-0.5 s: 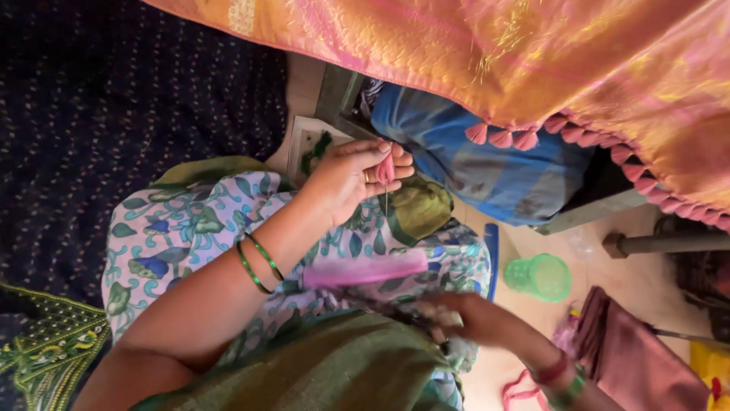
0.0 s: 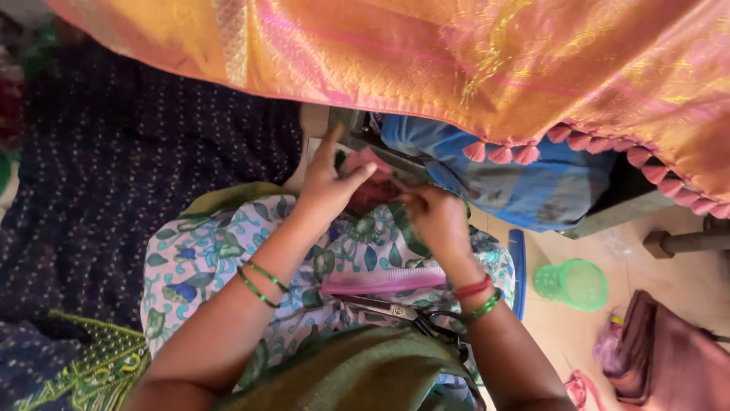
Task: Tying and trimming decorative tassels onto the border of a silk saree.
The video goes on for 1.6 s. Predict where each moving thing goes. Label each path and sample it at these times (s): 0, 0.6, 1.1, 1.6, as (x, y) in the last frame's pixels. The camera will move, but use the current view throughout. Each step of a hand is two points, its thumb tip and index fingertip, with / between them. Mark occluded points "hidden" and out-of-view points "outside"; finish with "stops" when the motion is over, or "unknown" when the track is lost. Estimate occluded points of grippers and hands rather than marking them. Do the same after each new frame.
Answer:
orange and pink silk saree: (479, 63) (513, 79) (506, 52) (484, 38)
pink tassel with needle: (368, 163) (451, 275) stops
left hand: (365, 160)/(360, 140) (497, 153)/(501, 131) (484, 135)/(480, 113) (475, 132)/(478, 123)
right hand: (414, 201)/(410, 192) (499, 243)/(499, 230) (501, 152)/(488, 150) outside

